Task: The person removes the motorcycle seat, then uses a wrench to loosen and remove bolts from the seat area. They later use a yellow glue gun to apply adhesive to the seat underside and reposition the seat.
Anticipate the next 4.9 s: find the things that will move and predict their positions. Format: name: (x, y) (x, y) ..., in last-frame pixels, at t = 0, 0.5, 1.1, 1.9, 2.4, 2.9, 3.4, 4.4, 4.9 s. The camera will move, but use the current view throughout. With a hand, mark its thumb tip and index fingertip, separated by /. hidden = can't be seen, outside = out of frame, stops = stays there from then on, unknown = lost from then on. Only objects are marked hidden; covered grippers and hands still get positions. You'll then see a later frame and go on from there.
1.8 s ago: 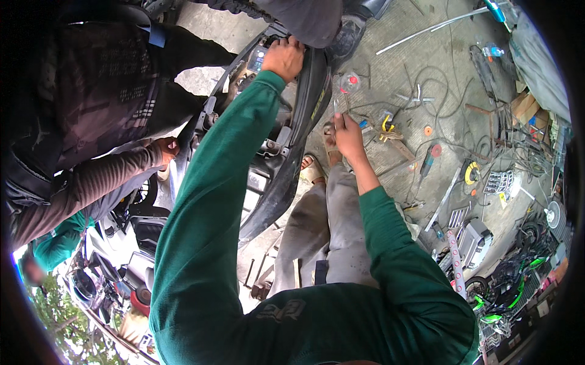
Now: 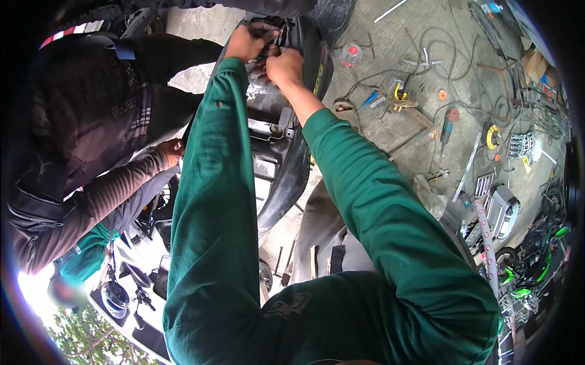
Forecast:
silver combination wrench: (277, 46) (294, 30) (284, 43) (299, 29) (279, 44) (276, 48) (293, 34) (291, 32) (278, 42)
right hand: (270, 46)/(265, 60) (299, 23)/(308, 29) (284, 47)/(283, 59) (304, 27)/(312, 33) (277, 46)/(281, 57) (270, 48)/(267, 62) (299, 29)/(309, 35) (298, 27)/(307, 32) (279, 47)/(284, 53)

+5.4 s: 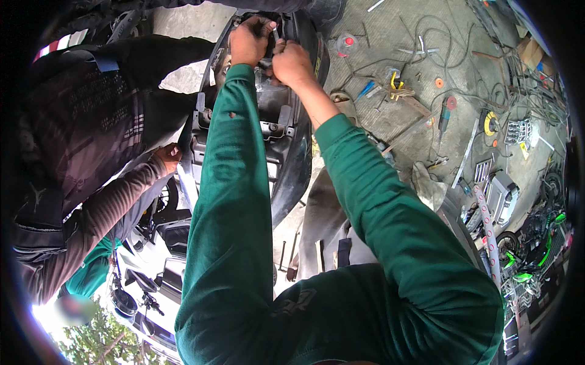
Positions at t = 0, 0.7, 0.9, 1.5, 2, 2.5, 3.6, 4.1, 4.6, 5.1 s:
silver combination wrench: (276, 36) (274, 37) (279, 35) (273, 40) (272, 37) (280, 34) (272, 42) (271, 39) (305, 7) (367, 120)
right hand: (273, 45)/(273, 57) (271, 45)/(273, 58) (279, 39)/(288, 47) (269, 45)/(274, 63) (270, 42)/(270, 57) (289, 34)/(294, 44) (277, 46)/(279, 58) (269, 46)/(268, 58) (309, 10)/(314, 18) (373, 121)/(371, 137)

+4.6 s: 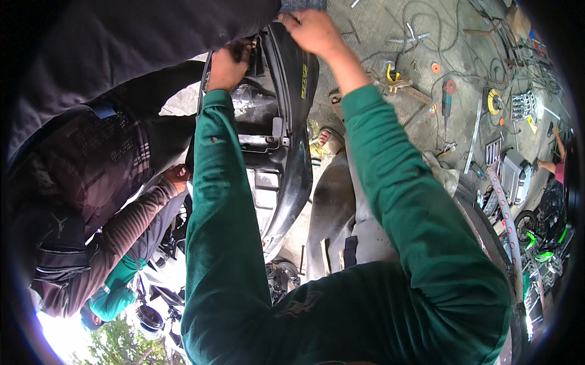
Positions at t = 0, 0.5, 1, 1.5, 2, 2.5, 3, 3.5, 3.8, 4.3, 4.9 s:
silver combination wrench: (279, 19) (362, 118) (372, 136) (380, 119) (345, 52) (328, 27) (345, 20) (345, 21) (342, 22) stops
left hand: (252, 46)/(247, 43) (251, 46)/(247, 37) (252, 47)/(247, 40) (251, 53)/(244, 49) (249, 53)/(241, 43) (247, 48)/(236, 36) (244, 32)/(226, 33) (244, 33)/(224, 34) (250, 36)/(237, 31) (250, 37)/(240, 31) (245, 44)/(235, 35)
right hand: (282, 22)/(291, 28) (368, 118)/(369, 134) (380, 138)/(381, 153) (388, 119)/(390, 133) (353, 51)/(356, 64) (336, 27)/(339, 37) (353, 21)/(352, 30) (353, 23)/(351, 33) stops

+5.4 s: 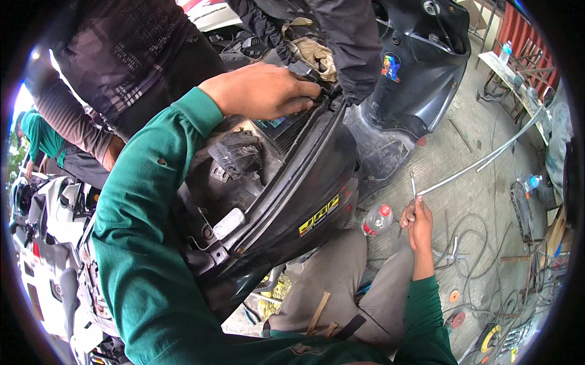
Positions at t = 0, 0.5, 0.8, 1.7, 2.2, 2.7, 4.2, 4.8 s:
silver combination wrench: (414, 187) (415, 187) (415, 188) (427, 194) (418, 187) (422, 188) (322, 75) (330, 68)
left hand: (312, 105)/(307, 96) (315, 106)/(309, 95) (319, 102)/(296, 95) (319, 102)/(293, 100) (321, 102)/(304, 97) (311, 100)/(303, 94) (295, 87)/(288, 98) (303, 100)/(302, 107)
right hand: (421, 195)/(411, 208) (423, 195)/(413, 208) (423, 195)/(413, 209) (434, 202)/(424, 215) (426, 194)/(416, 205) (428, 196)/(417, 208) (325, 108)/(327, 93) (314, 102)/(320, 94)

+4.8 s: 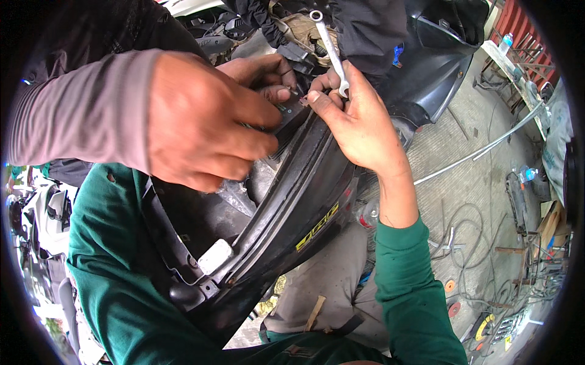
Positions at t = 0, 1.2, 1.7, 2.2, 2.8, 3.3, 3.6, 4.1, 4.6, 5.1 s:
silver combination wrench: (331, 52) (324, 37) stops
left hand: (300, 95)/(297, 102) (289, 98)/(295, 83) (292, 100)/(295, 88) (296, 99)/(301, 88) (289, 98)/(306, 90) (294, 99)/(311, 79) (297, 88)/(297, 72) (293, 90)/(292, 82) (298, 99)/(299, 85) (302, 97)/(298, 83)
right hand: (311, 94)/(318, 83) (315, 75)/(325, 65) (310, 75)/(323, 67) (312, 75)/(323, 63) (315, 78)/(325, 63) (314, 81)/(325, 65) (311, 76)/(320, 61) stops

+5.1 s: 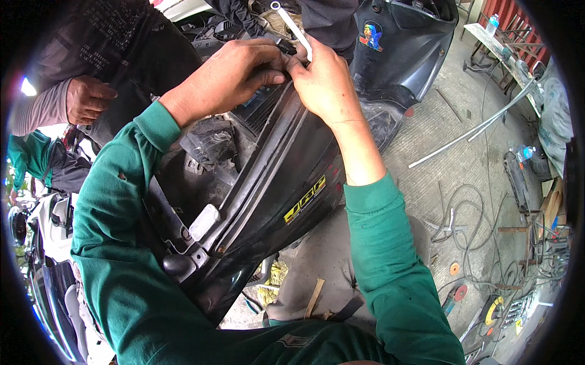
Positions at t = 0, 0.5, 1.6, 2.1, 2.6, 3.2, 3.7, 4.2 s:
silver combination wrench: (294, 29) (296, 31) (290, 41) (325, 51) (389, 166) (396, 162) (400, 162) (401, 161)
left hand: (280, 80)/(276, 68) (281, 76)/(270, 65) (282, 77)/(274, 69) (266, 59)/(273, 57) (260, 69)/(272, 58) (272, 67)/(276, 61) (253, 71)/(275, 65) (248, 78)/(271, 65)
right hand: (289, 62)/(297, 51) (287, 61)/(299, 56) (290, 61)/(301, 53) (312, 69)/(322, 76) (395, 170)/(384, 177) (403, 168)/(391, 175) (407, 169)/(396, 176) (408, 168)/(396, 176)

